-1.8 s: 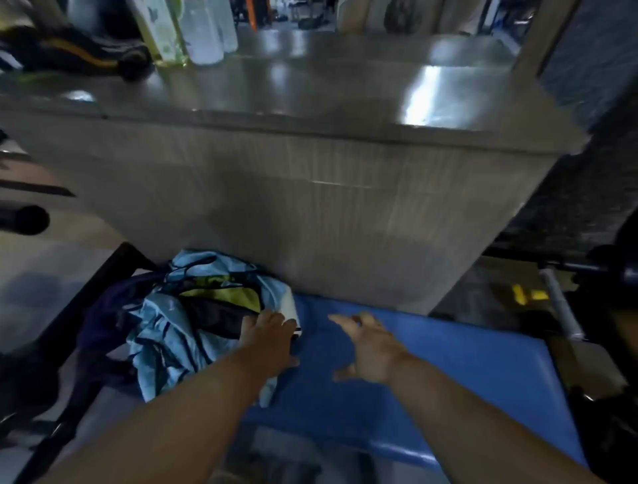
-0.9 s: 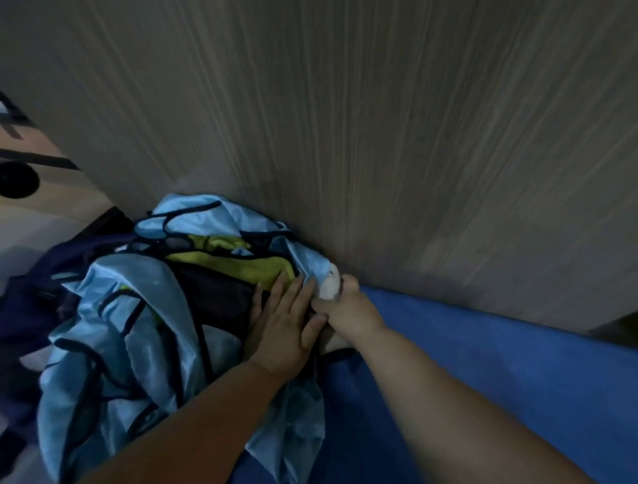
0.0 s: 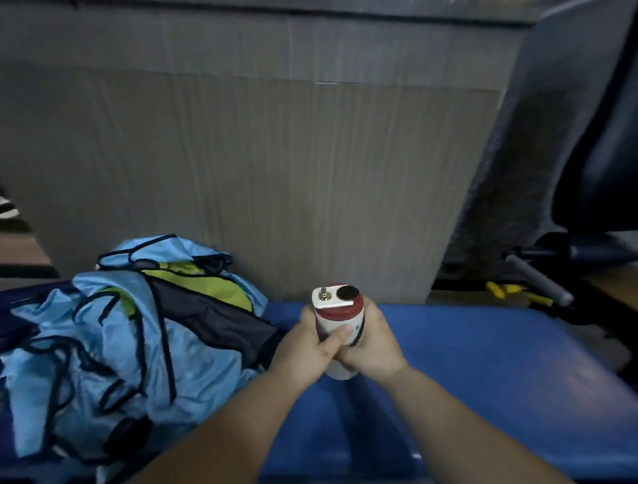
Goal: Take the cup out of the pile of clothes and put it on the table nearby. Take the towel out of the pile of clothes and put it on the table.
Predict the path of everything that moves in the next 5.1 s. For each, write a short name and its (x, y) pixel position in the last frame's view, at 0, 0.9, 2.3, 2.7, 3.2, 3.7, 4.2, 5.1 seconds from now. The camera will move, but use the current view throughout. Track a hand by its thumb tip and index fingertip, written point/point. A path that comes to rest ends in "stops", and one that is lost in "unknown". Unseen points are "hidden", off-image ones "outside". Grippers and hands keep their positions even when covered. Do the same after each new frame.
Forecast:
white cup with red lid: (339, 325) (534, 305) (546, 297) stops
yellow-green and gray towel: (207, 301) (207, 301) (207, 301) (207, 301) (207, 301) (207, 301) (211, 307) (358, 330)
light blue vest with black trim: hidden hidden hidden hidden hidden (225, 388) (225, 388) (341, 402)
left hand: (349, 325)/(325, 305) (560, 316)/(524, 286) (564, 312)/(535, 293) (521, 326)/(493, 308) (279, 329)/(262, 304) (203, 310)/(171, 282) (180, 312)/(153, 292) (344, 333)/(328, 304)
right hand: (327, 348)/(338, 309) (533, 316)/(560, 303) (540, 323)/(581, 303) (505, 341)/(526, 329) (309, 351)/(324, 320) (243, 346)/(262, 315) (234, 340)/(257, 308) (378, 321)/(400, 323)

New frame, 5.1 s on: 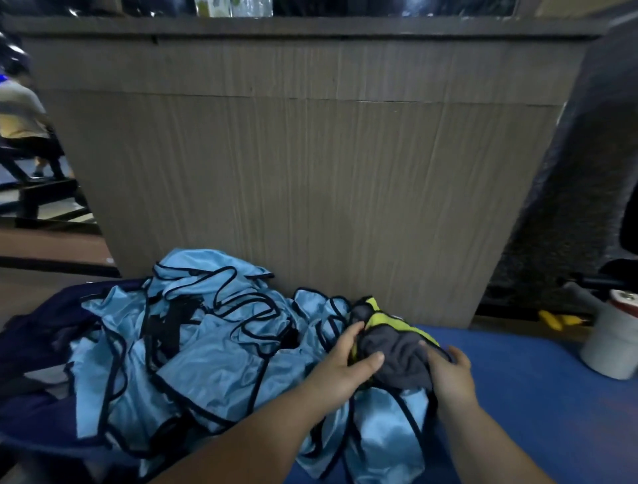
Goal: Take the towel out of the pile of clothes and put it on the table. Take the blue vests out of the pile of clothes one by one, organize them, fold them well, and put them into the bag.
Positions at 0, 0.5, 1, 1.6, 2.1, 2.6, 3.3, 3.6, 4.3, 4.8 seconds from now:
yellow-green and gray towel: (395, 349) (399, 369) (448, 374) (580, 395) (555, 391) outside outside outside (510, 348) (510, 348)
light blue vest with black trim: (374, 424) (386, 427) (414, 403) (546, 433) (543, 433) outside outside outside (556, 404) (556, 404)
light blue vest with black trim: (224, 354) (224, 354) (224, 354) (224, 354) (224, 354) (224, 354) (224, 354) (224, 354) (224, 354) (275, 367)
left hand: (382, 351)/(364, 319) (362, 345)/(325, 326) (440, 325)/(407, 330) (506, 340)/(482, 322) (509, 341)/(462, 338) outside/(591, 333) (624, 399)/(573, 360) (620, 407)/(561, 366) (292, 346)/(257, 305) (278, 352)/(270, 351)
right hand: (416, 342)/(440, 347) (411, 363)/(425, 360) (461, 366)/(472, 352) (634, 368)/(616, 361) (558, 443)/(587, 369) outside (613, 405)/outside (613, 409)/outside (413, 399)/(410, 375) (306, 361)/(317, 349)

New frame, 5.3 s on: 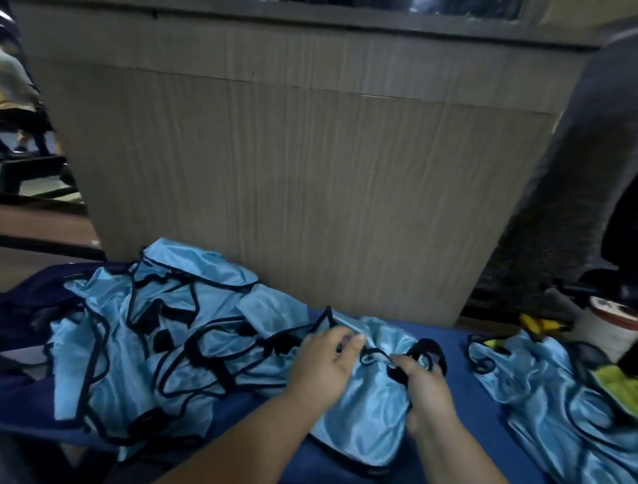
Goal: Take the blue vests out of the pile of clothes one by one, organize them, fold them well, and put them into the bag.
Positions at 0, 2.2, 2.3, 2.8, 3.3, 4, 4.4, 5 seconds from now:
light blue vest with black trim: (364, 389) (605, 377) (601, 374) (603, 375) (592, 373) (546, 346) stops
light blue vest with black trim: (115, 359) (115, 359) (115, 359) (115, 359) (115, 359) (115, 359) (164, 349) (358, 359)
left hand: (365, 333)/(357, 345) (600, 353)/(562, 359) (588, 362)/(553, 368) (571, 374)/(558, 366) (480, 338)/(467, 337) (207, 351)/(170, 312) (193, 331)/(195, 325) (363, 323)/(354, 305)
right hand: (384, 358)/(396, 356) (626, 357)/(607, 352) (620, 365)/(603, 367) (601, 368)/(580, 349) (554, 361)/(571, 355) (267, 368)/(279, 345) (271, 350)/(279, 340) (391, 337)/(390, 337)

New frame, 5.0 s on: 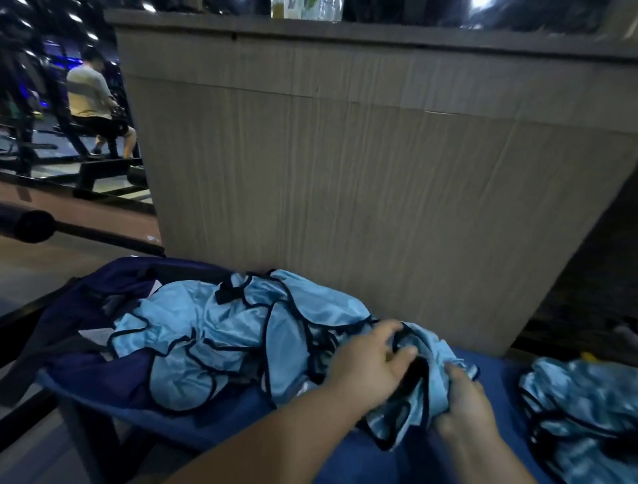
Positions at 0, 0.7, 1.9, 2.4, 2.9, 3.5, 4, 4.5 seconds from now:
light blue vest with black trim: (404, 379) (445, 403) outside outside outside stops
light blue vest with black trim: (294, 319) (294, 319) (294, 319) (294, 319) (294, 319) (298, 330) (398, 405) (408, 408)
left hand: (413, 342)/(403, 322) (416, 383)/(389, 359) outside/(616, 367) outside/(628, 386) (392, 334)/(377, 319) (294, 338)/(290, 329) (425, 421)/(420, 381) (411, 364)/(390, 363)
right hand: (439, 359)/(436, 360) (491, 367)/(477, 382) outside outside (423, 373)/(411, 362) (380, 391)/(381, 360) (435, 365)/(442, 354) (419, 388)/(427, 372)

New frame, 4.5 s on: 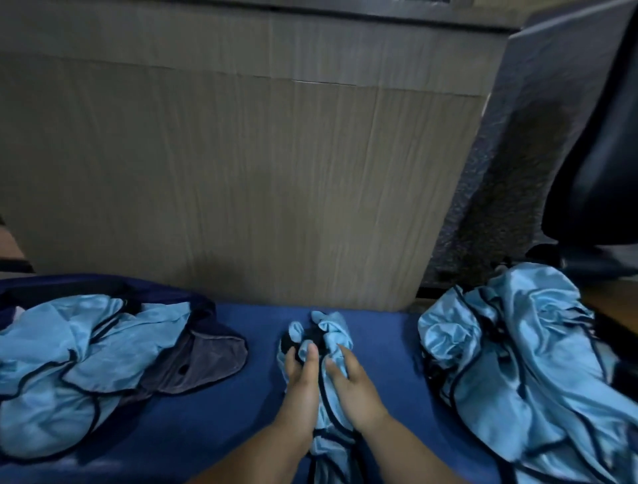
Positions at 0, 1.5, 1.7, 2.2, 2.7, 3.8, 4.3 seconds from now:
light blue vest with black trim: (323, 379) (509, 355) stops
light blue vest with black trim: (80, 359) (80, 359) (80, 359) (52, 350) (100, 338) (337, 360) (580, 250)
left hand: (314, 338)/(302, 341) (333, 296)/(336, 308) (232, 310)/(225, 316) (123, 351)/(73, 326) (115, 349)/(111, 319) (319, 332)/(352, 345) (520, 231)/(523, 239)
right hand: (328, 358)/(338, 342) (356, 323)/(355, 316) (289, 352)/(293, 341) (139, 370)/(143, 347) (178, 330)/(190, 323) (332, 375)/(332, 356) (577, 248)/outside

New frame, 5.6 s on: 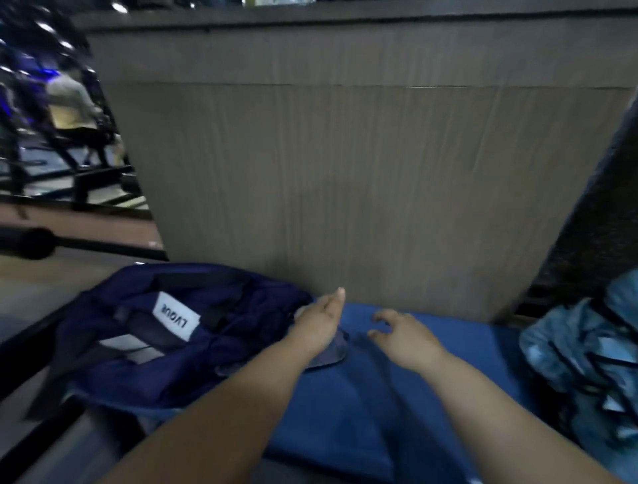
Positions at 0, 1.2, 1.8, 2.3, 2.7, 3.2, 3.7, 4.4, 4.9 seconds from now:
navy duffel bag: (189, 334) (170, 331) (195, 347) (200, 346) (191, 348) (180, 333) (170, 337) (180, 326) (183, 335)
left hand: (340, 289)/(335, 297) (193, 333)/(193, 352) (196, 331)/(196, 312) (203, 326)/(203, 318) (180, 295)/(172, 304) (132, 285)/(126, 297) (92, 298)/(91, 310) (103, 290)/(103, 299) (122, 302)/(127, 303)
right hand: (369, 329)/(372, 314) (205, 382)/(222, 349) (288, 354)/(282, 353) (300, 352)/(297, 351) (298, 331)/(282, 333) (216, 296)/(232, 275) (237, 328)/(242, 334) (261, 300)/(261, 306) (253, 300)/(254, 284)

